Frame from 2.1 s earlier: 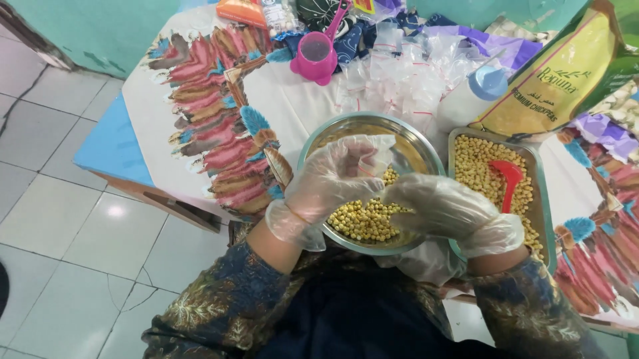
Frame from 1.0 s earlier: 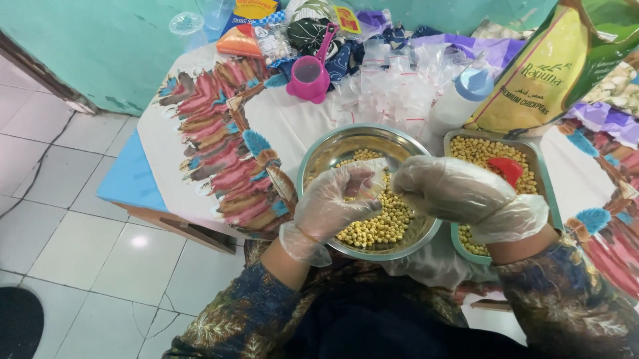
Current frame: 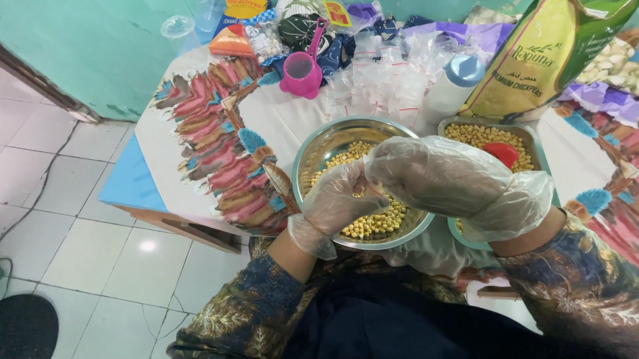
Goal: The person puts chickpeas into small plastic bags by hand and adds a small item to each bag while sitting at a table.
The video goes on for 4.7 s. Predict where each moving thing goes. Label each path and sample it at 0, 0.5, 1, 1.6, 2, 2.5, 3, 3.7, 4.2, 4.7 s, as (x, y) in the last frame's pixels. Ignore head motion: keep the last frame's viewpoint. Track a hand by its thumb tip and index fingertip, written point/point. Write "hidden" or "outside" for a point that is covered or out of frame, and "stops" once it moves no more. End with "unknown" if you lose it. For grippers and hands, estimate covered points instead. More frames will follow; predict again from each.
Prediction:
small clear zip bag: (365, 183) (363, 175) (353, 174) (357, 177) (365, 180) (363, 188) (359, 179) (350, 182) (346, 180) (359, 192)
left hand: (385, 204)/(377, 188) (379, 192)/(365, 167) (368, 183)/(360, 154) (370, 195)/(362, 165) (380, 200)/(370, 172) (381, 210)/(376, 182) (373, 195)/(367, 168) (346, 186)/(350, 156) (357, 193)/(354, 165) (373, 212)/(367, 181)
right hand: (381, 172)/(386, 183) (388, 184)/(387, 181) (379, 218)/(368, 196) (398, 199)/(385, 186) (386, 179)/(380, 179) (378, 184)/(369, 176) (392, 177)/(382, 166) (384, 219)/(373, 202) (380, 226)/(371, 207) (391, 186)/(386, 180)

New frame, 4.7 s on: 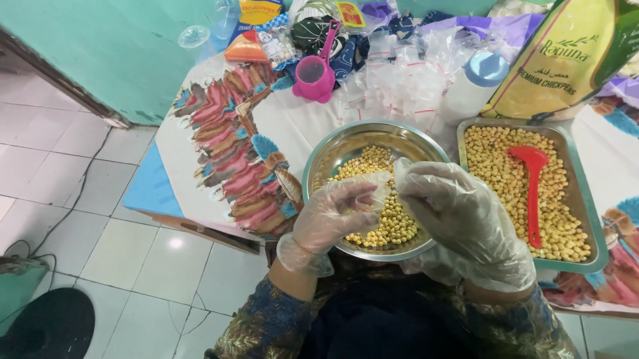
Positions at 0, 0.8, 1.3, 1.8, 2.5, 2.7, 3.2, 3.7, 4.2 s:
left hand: (382, 224)/(376, 190) (401, 232)/(387, 188) (399, 218)/(395, 200) (380, 207)/(377, 196) (377, 206)/(373, 199) (376, 207)/(371, 204) (381, 206)/(377, 204) stops
right hand: (400, 197)/(394, 191) (390, 207)/(388, 199) (392, 202)/(392, 183) (377, 209)/(376, 193) (380, 211)/(379, 197) (377, 215)/(376, 199) (383, 217)/(381, 204) stops

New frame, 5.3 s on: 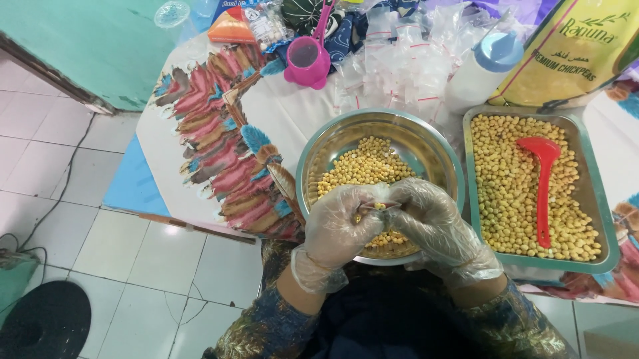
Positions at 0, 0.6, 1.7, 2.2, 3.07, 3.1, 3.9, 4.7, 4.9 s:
small clear zip bag: (377, 208) (381, 220) (384, 222) (383, 225) stops
left hand: (381, 212)/(378, 203) (381, 207)/(382, 210) (376, 204)/(379, 211) (371, 203)/(376, 214) (372, 203)/(377, 214) (372, 203)/(377, 214) (373, 204)/(374, 219) (371, 203)/(366, 221) (372, 200)/(368, 217)
right hand: (384, 214)/(379, 205) (386, 214)/(379, 206) (395, 206)/(386, 203) (385, 209)/(375, 205) (386, 212)/(374, 211) (386, 212)/(375, 212) (386, 218)/(374, 207) (381, 226)/(379, 222) (384, 223)/(376, 222)

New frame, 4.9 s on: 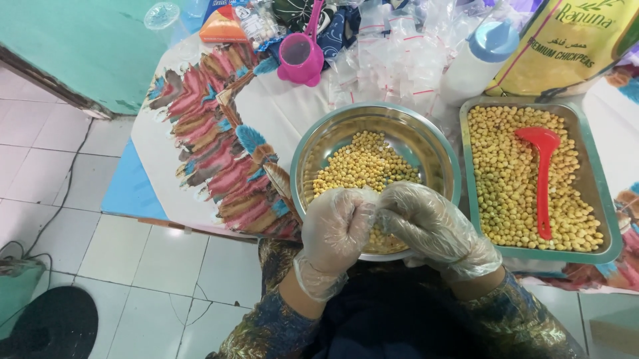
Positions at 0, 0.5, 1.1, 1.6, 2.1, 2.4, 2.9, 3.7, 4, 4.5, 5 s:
small clear zip bag: (378, 225) (378, 219) (379, 218) (376, 219) (376, 203) (382, 207) (377, 207) (381, 219) (382, 219) (381, 224) (377, 221)
left hand: (369, 197)/(365, 214) (363, 200)/(362, 213) (365, 199)/(363, 215) (365, 198)/(363, 210) (367, 201)/(363, 203) (407, 215)/(390, 203) (370, 206)/(367, 207) (369, 206)/(373, 213) (369, 205)/(372, 216) (372, 205)/(373, 213) (367, 204)/(365, 205)
right hand: (382, 219)/(374, 219) (390, 211)/(385, 214) (389, 202)/(380, 206) (386, 215)/(381, 219) (390, 198)/(388, 211) (388, 201)/(389, 216) (397, 201)/(385, 184) (393, 209)/(384, 203) (393, 209)/(385, 208) (386, 215)/(380, 217) (387, 205)/(384, 213)

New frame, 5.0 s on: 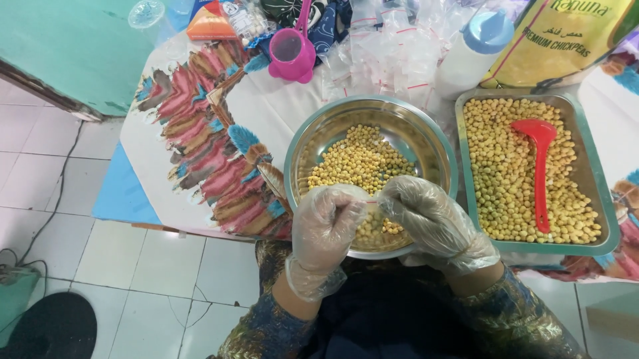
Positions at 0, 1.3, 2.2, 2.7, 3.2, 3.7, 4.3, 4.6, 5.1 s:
small clear zip bag: (371, 217) (376, 223) (355, 236) (243, 211) (265, 207) (269, 204) (283, 201) (278, 216) hidden
left hand: (361, 201)/(359, 202) (375, 201)/(372, 207) (331, 234)/(327, 230) (229, 212)/(221, 212) (248, 188)/(249, 187) (263, 210)/(255, 176) (272, 181)/(274, 164) (276, 183)/(272, 174) (259, 188)/(262, 183)
right hand: (382, 200)/(379, 209) (380, 209)/(371, 204) (378, 227)/(373, 221) (254, 199)/(249, 194) (268, 195)/(286, 184) (261, 182)/(263, 175) (368, 236)/(348, 210) (363, 245)/(344, 213) (327, 222)/(305, 199)

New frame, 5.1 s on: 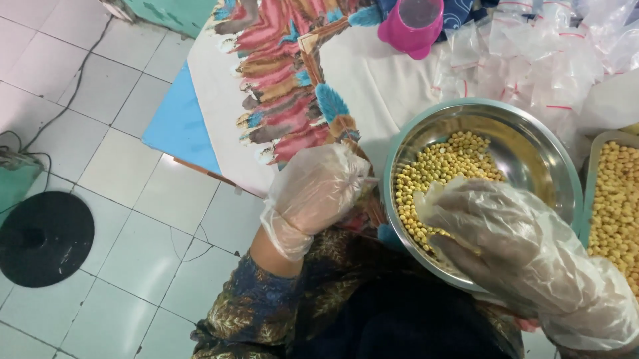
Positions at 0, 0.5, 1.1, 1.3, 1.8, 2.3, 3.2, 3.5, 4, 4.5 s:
small clear zip bag: hidden hidden hidden hidden hidden hidden (554, 150) (509, 173) (513, 204) (508, 227)
left hand: (358, 177)/(360, 171) (359, 173)/(358, 156) (384, 225)/(381, 180) (425, 241)/(420, 191) (450, 246)/(452, 196) (556, 197)/(585, 138) (575, 184)/(545, 104) (589, 220)/(517, 119) (566, 232)/(536, 148) (556, 233)/(539, 168)
right hand: (438, 242)/(427, 211) (358, 177)/(371, 174) (476, 268)/(476, 231) (491, 291)/(492, 252) (533, 283)/(541, 255) (590, 154)/(602, 141) (580, 158)/(586, 158) (520, 191)/(535, 182) (524, 219)/(511, 201) (495, 216)/(495, 206)

